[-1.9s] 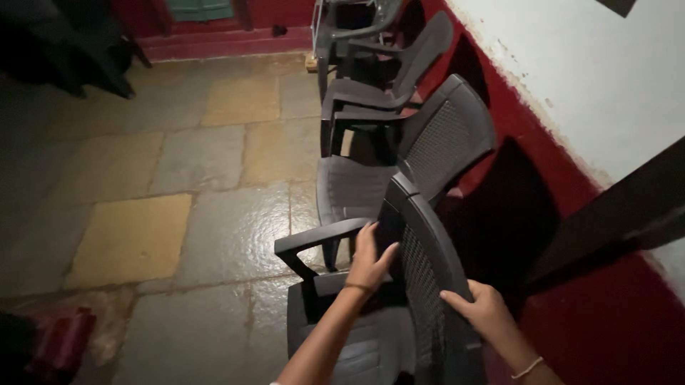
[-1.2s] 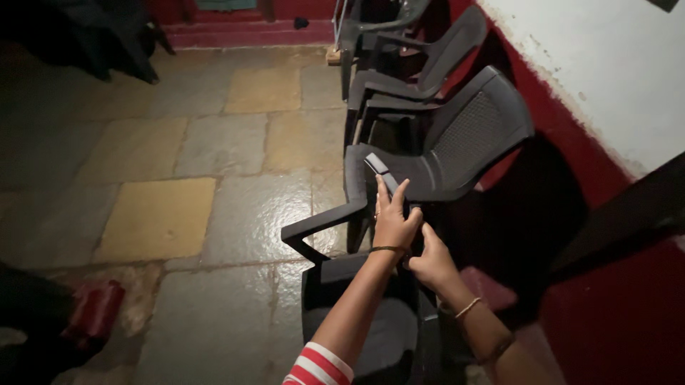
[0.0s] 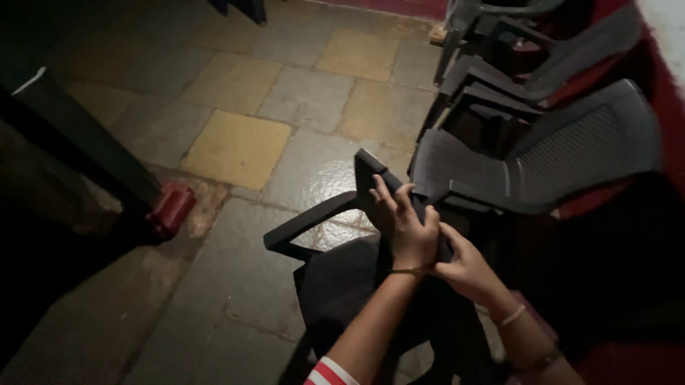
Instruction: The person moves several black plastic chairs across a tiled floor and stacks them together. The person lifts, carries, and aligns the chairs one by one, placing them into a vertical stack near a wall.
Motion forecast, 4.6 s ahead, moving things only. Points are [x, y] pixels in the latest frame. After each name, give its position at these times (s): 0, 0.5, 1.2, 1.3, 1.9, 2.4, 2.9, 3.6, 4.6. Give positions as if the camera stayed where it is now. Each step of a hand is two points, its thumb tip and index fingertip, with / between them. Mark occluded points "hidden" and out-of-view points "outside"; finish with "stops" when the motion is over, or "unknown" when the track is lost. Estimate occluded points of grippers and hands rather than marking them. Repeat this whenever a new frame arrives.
black plastic armchair with woven back: [369, 278] [355, 286] [346, 303] [346, 304] [303, 326] [274, 305] [261, 277] [252, 278] [237, 253]
left hand: [431, 210]/[410, 187] [435, 225]/[416, 204] [435, 245]/[418, 225] [434, 248]/[417, 228] [368, 250]/[351, 233] [272, 195]/[260, 186] [284, 181]/[237, 169] [303, 195]/[292, 163] [272, 214]/[292, 183]
right hand: [432, 266]/[429, 223] [440, 284]/[432, 239] [430, 303]/[425, 259] [427, 307]/[426, 258] [384, 305]/[377, 261] [313, 277]/[307, 245] [291, 235]/[295, 209] [292, 212]/[293, 204] [304, 188]/[303, 181]

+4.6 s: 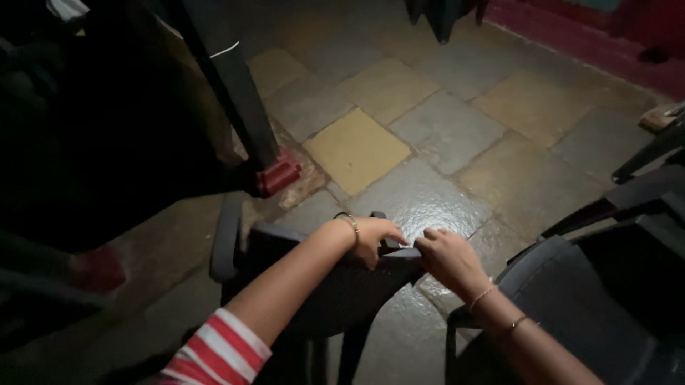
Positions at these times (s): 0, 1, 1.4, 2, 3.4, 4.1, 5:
black plastic armchair with woven back: [321, 283] [360, 224] [357, 226] [349, 198] [401, 151] [436, 170] [450, 170]
left hand: [372, 263]/[409, 241] [369, 165]/[358, 153] [360, 158]/[351, 148] [356, 142]/[357, 132] [453, 119]/[457, 87] [488, 155]/[495, 121] [518, 162]/[507, 144]
right hand: [419, 256]/[422, 249] [329, 244]/[338, 217] [402, 229]/[402, 201] [397, 151]/[400, 112] [418, 207]/[440, 195] [429, 198]/[440, 195] [456, 178]/[467, 171]

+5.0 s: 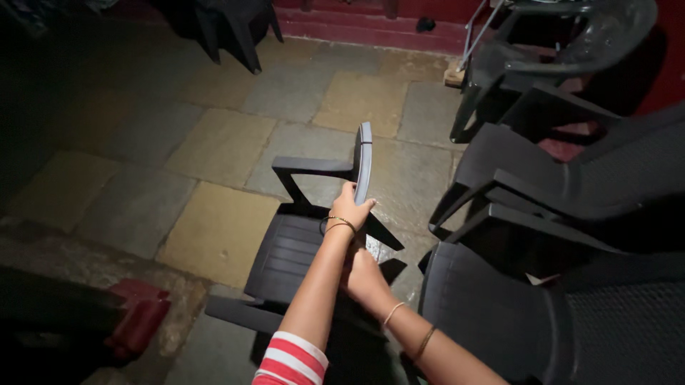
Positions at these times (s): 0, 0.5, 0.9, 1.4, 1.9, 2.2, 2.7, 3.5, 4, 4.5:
black plastic armchair with woven back: [321, 251] [315, 241] [325, 236] [299, 234] [286, 237] [274, 242] [260, 243] [424, 363] [593, 377] [648, 366]
left hand: [375, 204]/[356, 188] [373, 196]/[356, 183] [322, 195]/[308, 187] [325, 241]/[313, 211] [282, 257]/[276, 245] [268, 274]/[261, 271] [247, 281]/[227, 278] outside/[406, 372] outside/[647, 384] outside
right hand: [330, 266]/[337, 248] [347, 220]/[348, 218] [341, 207]/[350, 198] [314, 188]/[326, 184] [304, 193]/[312, 190] [277, 200]/[286, 196] [271, 158]/[287, 160] [512, 165]/[499, 162] outside outside

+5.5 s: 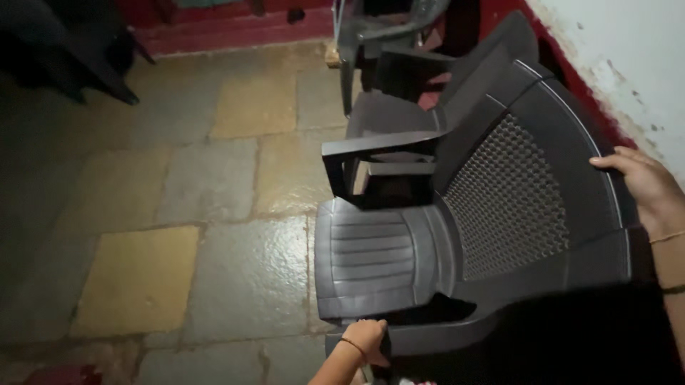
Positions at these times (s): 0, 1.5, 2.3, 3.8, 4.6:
black plastic armchair with woven back: [455, 235] [471, 244] [474, 246] [467, 244] [471, 254]
left hand: [387, 366]/[381, 331] [409, 343]/[407, 336] [416, 352]/[411, 331] [417, 330]/[414, 331] [404, 332]/[391, 312]
right hand: [599, 161]/[599, 156] [610, 205]/[617, 202] [601, 217]/[630, 200] [610, 230]/[609, 250] [595, 214]/[629, 192]

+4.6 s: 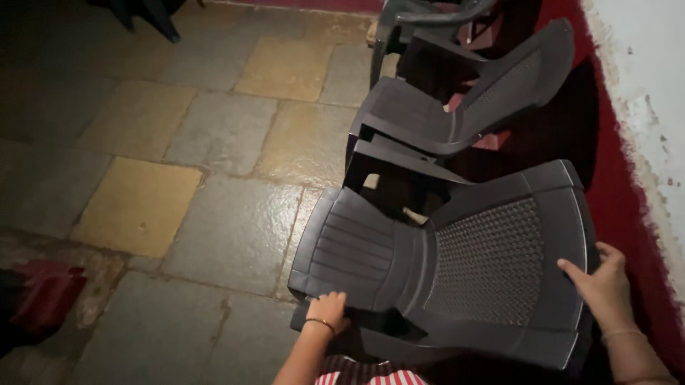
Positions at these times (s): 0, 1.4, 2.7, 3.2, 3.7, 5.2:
black plastic armchair with woven back: [428, 267] [427, 264] [429, 262] [430, 261] [436, 264] [422, 282]
black plastic armchair with woven back: hidden hidden hidden hidden [431, 275] [416, 292]
left hand: [346, 322]/[340, 300] [350, 322]/[329, 311] [351, 319]/[332, 309] [356, 318]/[335, 310] [366, 333]/[344, 328] [357, 348]/[334, 343]
right hand: [561, 261]/[607, 248] [554, 260]/[602, 238] [554, 255]/[599, 232] [552, 252]/[597, 234] [557, 248]/[595, 225] [545, 258]/[583, 238]

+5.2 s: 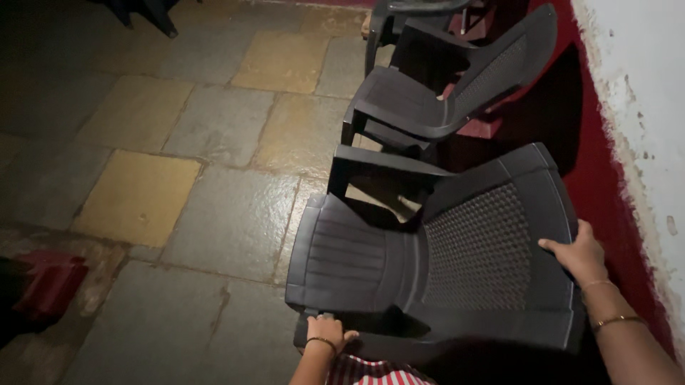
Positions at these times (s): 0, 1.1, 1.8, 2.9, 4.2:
black plastic armchair with woven back: [421, 267] [431, 270] [436, 282] [435, 271] [435, 271]
black plastic armchair with woven back: [415, 278] [420, 282] [435, 299] [423, 293] hidden
left hand: [358, 333]/[336, 330] [364, 350]/[341, 338] [378, 361]/[354, 358] [264, 329]/[256, 334] [203, 233]/[202, 236]
right hand: [540, 241]/[577, 221] [553, 252]/[596, 231] [563, 260]/[599, 255] [454, 244]/[474, 222] [398, 199]/[421, 189]

